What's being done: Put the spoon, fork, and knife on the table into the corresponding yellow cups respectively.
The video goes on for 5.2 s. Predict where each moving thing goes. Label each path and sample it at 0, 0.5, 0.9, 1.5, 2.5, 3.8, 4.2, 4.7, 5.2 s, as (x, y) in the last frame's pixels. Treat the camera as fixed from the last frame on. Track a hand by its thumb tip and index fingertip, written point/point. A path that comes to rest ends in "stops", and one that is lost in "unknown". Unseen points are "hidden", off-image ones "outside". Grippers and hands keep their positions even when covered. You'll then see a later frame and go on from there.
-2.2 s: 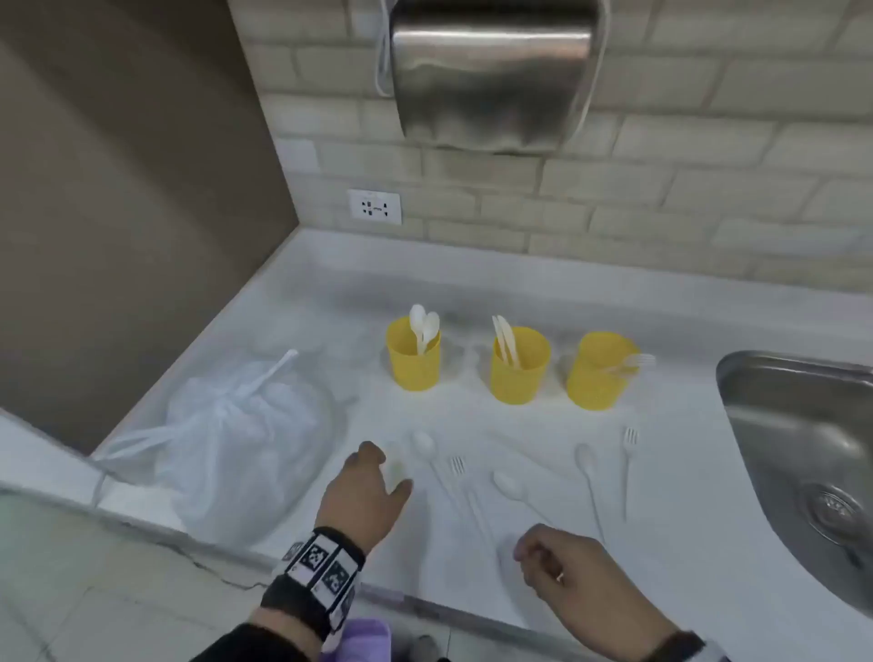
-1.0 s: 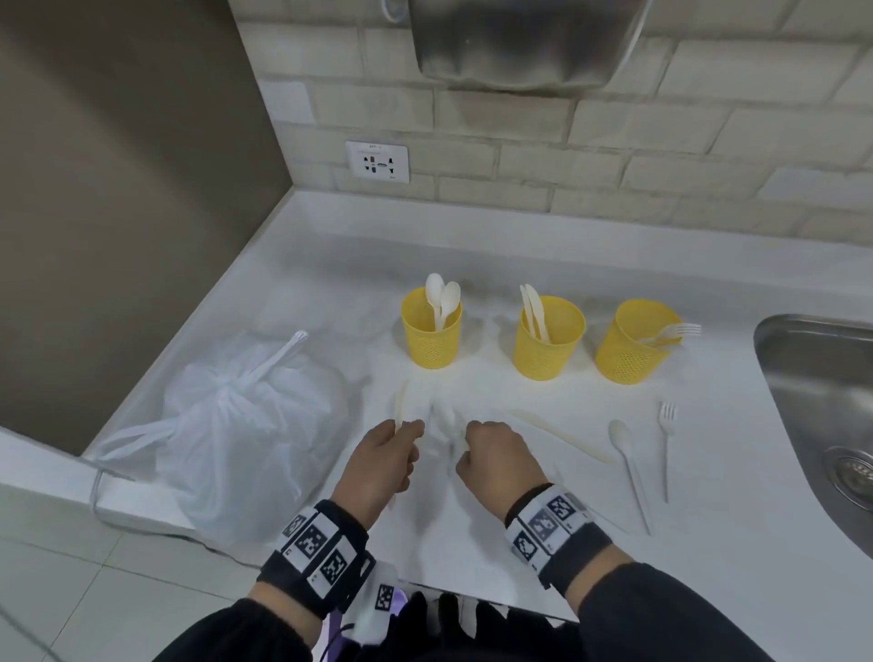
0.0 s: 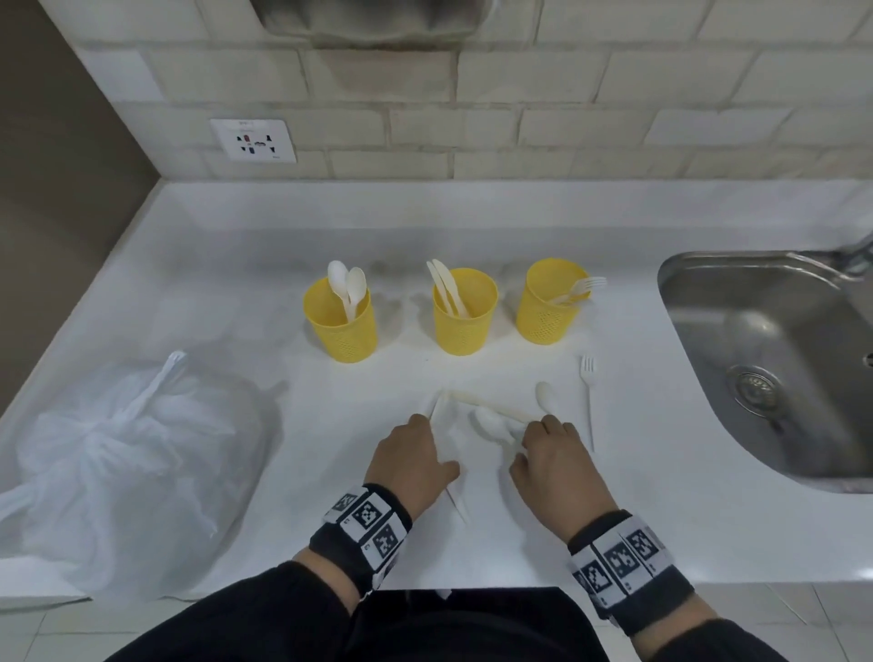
bunch of white plastic cutlery: (441, 430) (444, 386) (457, 373) (453, 375) (420, 366) (436, 321) (429, 325) (409, 309) (402, 295)
white plastic fork: (589, 396) (589, 396) (589, 396) (589, 396) (498, 384) (424, 340) (423, 352) (393, 335) (386, 265)
white plastic fork: (450, 485) hidden hidden hidden hidden hidden hidden (486, 266) (417, 248)
cream plastic knife: (488, 405) (488, 405) (488, 405) (488, 405) (488, 405) (448, 278) (447, 260) (428, 244) (408, 221)
white plastic spoon: (548, 403) (553, 403) (570, 388) (445, 372) hidden hidden hidden hidden hidden
white plastic spoon: (494, 427) (549, 404) (568, 388) (446, 371) hidden hidden hidden hidden hidden
left hand: (458, 460)/(428, 444) (446, 410)/(440, 414) (486, 395)/(460, 405) (480, 357)/(469, 398) (440, 381)/(440, 363) (460, 316)/(468, 325) (448, 293)/(471, 332) (423, 283)/(456, 297) (423, 286)/(421, 303)
right hand: (525, 474)/(528, 467) (561, 433)/(578, 433) (577, 418)/(584, 430) (461, 414)/(461, 430) (507, 402)/(518, 386) (434, 380)/(432, 359) (474, 289)/(474, 282) (533, 201)/(501, 215) (361, 267)/(404, 260)

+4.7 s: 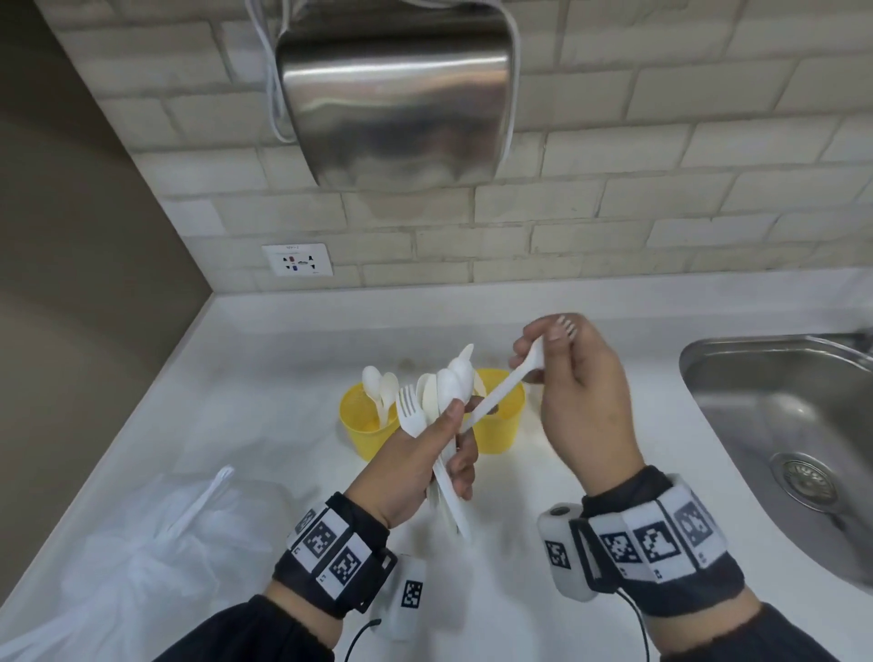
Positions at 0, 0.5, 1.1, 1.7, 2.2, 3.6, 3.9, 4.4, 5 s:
bunch of white plastic cutlery: (446, 423) (437, 407) (439, 393) (397, 416) (451, 406) (488, 414) (489, 416) (476, 421) (478, 424)
white plastic fork: (434, 453) (424, 382) (487, 365) (519, 391) (594, 361) (593, 371) stops
white plastic fork: (516, 378) (452, 366) (470, 350) (532, 404) (594, 368) hidden hidden hidden hidden
cream plastic knife: (464, 366) (444, 342) (444, 348) (405, 372) (458, 364) (509, 369) (513, 376) (588, 339) (524, 373)
left hand: (459, 400)/(490, 409) (457, 396)/(456, 415) (476, 397)/(476, 390) (433, 422)/(409, 446) (474, 405)/(466, 422) (508, 396)/(521, 442) (511, 409)/(526, 433) (495, 411)/(511, 434) (510, 423)/(494, 455)
right hand: (557, 326)/(529, 338) (406, 393)/(443, 383) (458, 362)/(455, 366) (544, 355)/(524, 354) (611, 312)/(603, 306) (522, 385)/(514, 385) (528, 361)/(508, 374) (631, 307)/(599, 311) (491, 396)/(502, 403)

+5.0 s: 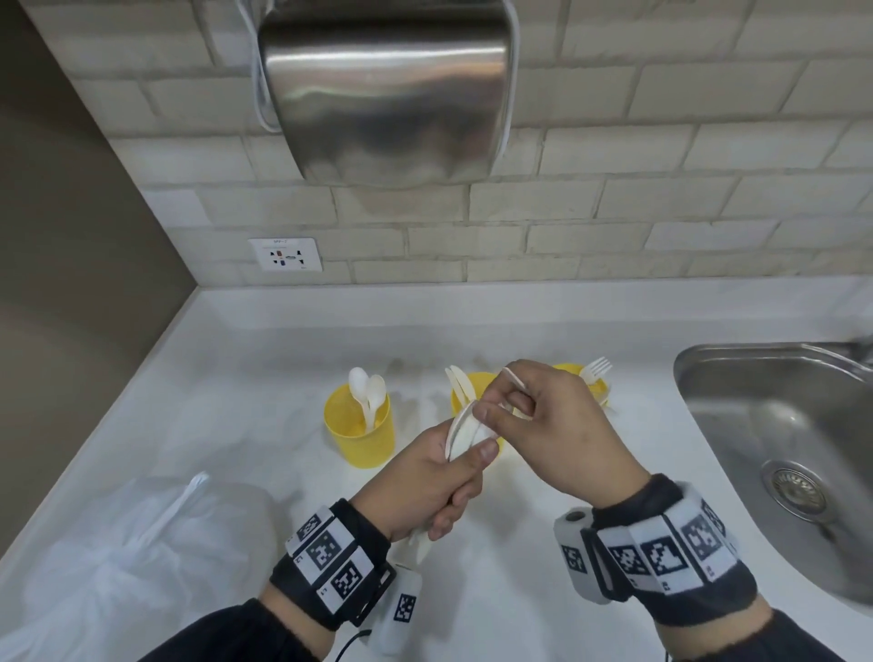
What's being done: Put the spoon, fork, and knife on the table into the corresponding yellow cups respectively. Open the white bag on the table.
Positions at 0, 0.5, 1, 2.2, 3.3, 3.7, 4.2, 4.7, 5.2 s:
white plastic bag: (147, 566) (147, 566) (147, 566) (147, 566) (147, 566) (147, 566) (130, 628) (223, 594) (391, 584)
bunch of white plastic cutlery: (464, 437) (472, 431) (433, 419) (401, 441) (380, 387) (399, 392) stops
cream plastic knife: (514, 382) (544, 379) (491, 369) hidden hidden (461, 394) stops
left hand: (498, 436)/(480, 470) (490, 429)/(491, 454) (428, 399)/(442, 440) (421, 455)/(438, 460) (374, 454)/(373, 423) (180, 611)/(172, 576) (112, 635)/(26, 648) (230, 601)/(211, 611) (393, 621)/(387, 593)
right hand: (479, 406)/(490, 415) (522, 361)/(522, 383) (499, 331)/(481, 333) (389, 392)/(400, 408) (380, 380)/(393, 378) (260, 560)/(255, 499) (145, 619)/(177, 504) (251, 606)/(258, 527) (412, 599)/(409, 555)

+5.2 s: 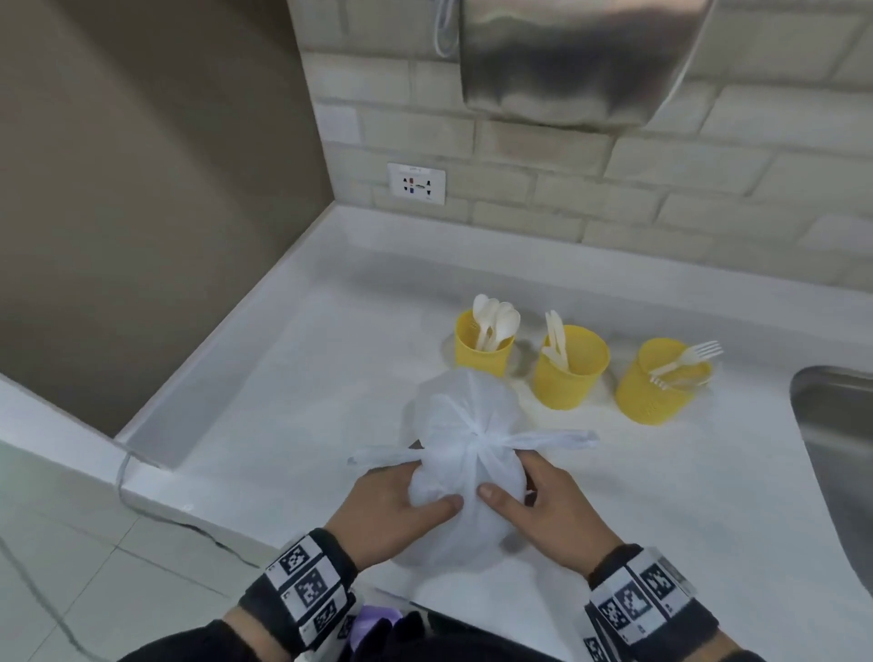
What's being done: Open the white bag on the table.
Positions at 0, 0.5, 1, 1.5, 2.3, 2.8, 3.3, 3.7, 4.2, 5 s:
white plastic bag: (467, 467) (506, 475) (500, 484) (501, 478) (503, 469) (488, 465) (510, 479) (527, 478) (506, 471) (474, 456)
left hand: (462, 494)/(458, 477) (443, 386)/(432, 376) (521, 427)/(514, 424) (519, 406)/(522, 410) (493, 368)/(500, 357) (464, 319)/(472, 320) (530, 362)/(521, 301) (522, 455)/(543, 409) (485, 420)/(514, 444) (403, 427)/(423, 356)
right hand: (481, 485)/(483, 452) (558, 473)/(580, 471) (538, 454)/(537, 458) (535, 445)/(542, 448) (562, 461)/(577, 463) (548, 488)/(566, 501) (537, 412)/(570, 352) (558, 382)/(564, 355) (555, 388)/(545, 399) (549, 385)/(541, 382)

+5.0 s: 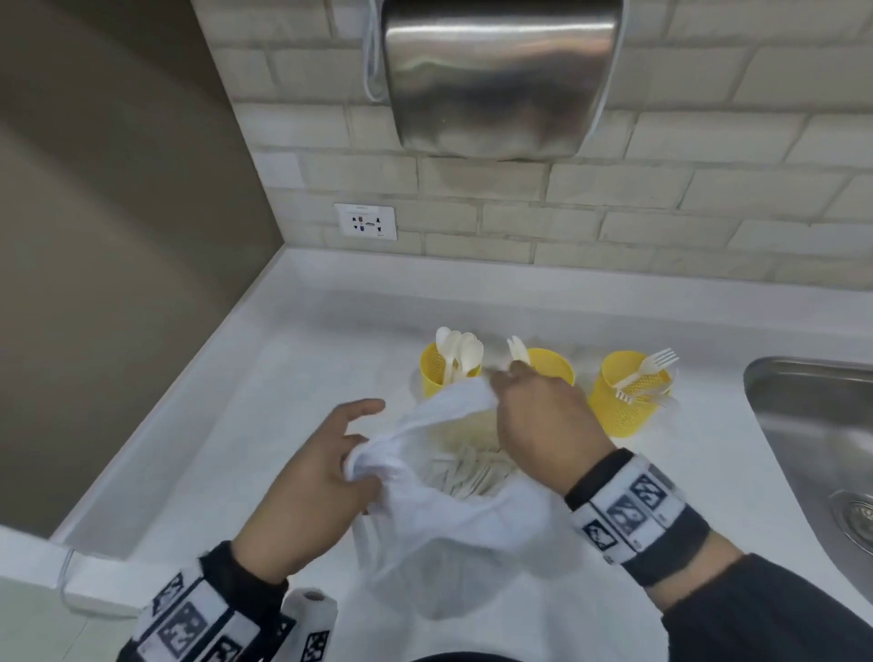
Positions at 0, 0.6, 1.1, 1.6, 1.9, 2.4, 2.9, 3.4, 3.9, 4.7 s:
white plastic bag: (450, 505) (458, 517) (468, 530) (451, 499) (463, 525) (469, 533) (470, 551) (471, 515) (477, 541) (474, 527)
left hand: (373, 484)/(386, 405) (368, 439)/(364, 452) (396, 484)/(360, 516) (343, 461)/(377, 442) (371, 475)/(403, 475) (382, 442)/(371, 485) (417, 524)/(371, 526) (380, 526)/(398, 493) (400, 467)/(386, 474) (450, 450)/(430, 421)
right hand: (518, 417)/(509, 416) (569, 425)/(558, 444) (527, 481)/(537, 472) (592, 485)/(547, 443) (547, 480)/(521, 468) (546, 441)/(567, 488) (545, 506)/(584, 488) (579, 499)/(552, 480) (557, 472)/(546, 459) (540, 457)/(576, 432)

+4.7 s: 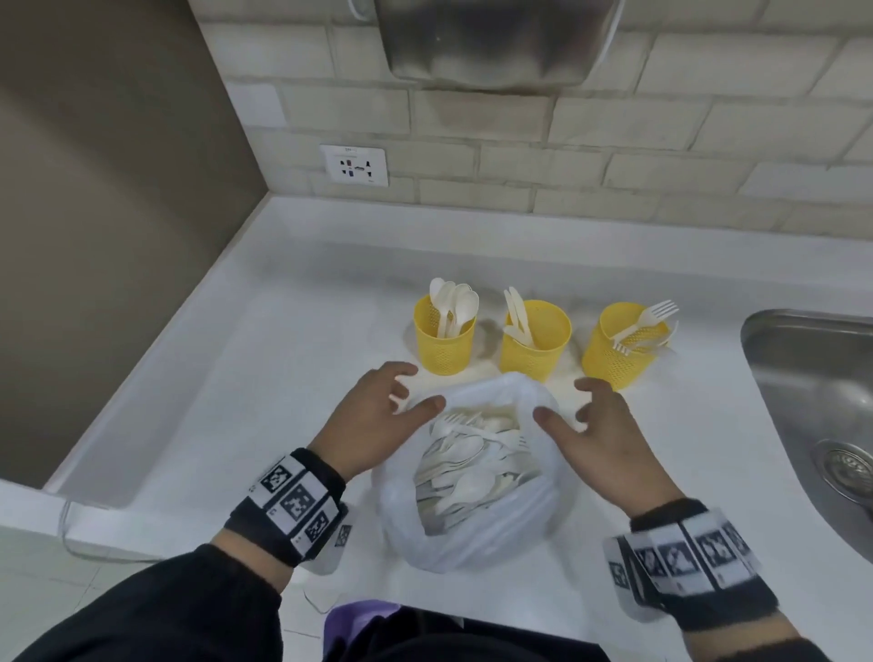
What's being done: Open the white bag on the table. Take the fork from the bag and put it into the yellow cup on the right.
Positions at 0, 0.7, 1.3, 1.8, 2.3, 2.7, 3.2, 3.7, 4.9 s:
white plastic bag: (468, 475) (485, 486) (494, 487) (494, 487) (496, 493) (493, 497) (490, 493) (488, 501) (494, 519)
left hand: (444, 401)/(423, 373) (428, 424)/(442, 437) (484, 383)/(460, 400) (437, 379)/(430, 411) (414, 511)/(423, 502) (400, 470)/(395, 470) (407, 439)/(432, 447) (460, 406)/(445, 424) (474, 490)/(449, 463)
right hand: (535, 407)/(572, 383) (556, 402)/(545, 411) (564, 450)/(553, 443) (569, 433)/(576, 439) (577, 537)/(562, 516) (618, 514)/(606, 478) (578, 449)/(555, 453) (549, 408)/(553, 436) (532, 481)/(530, 472)

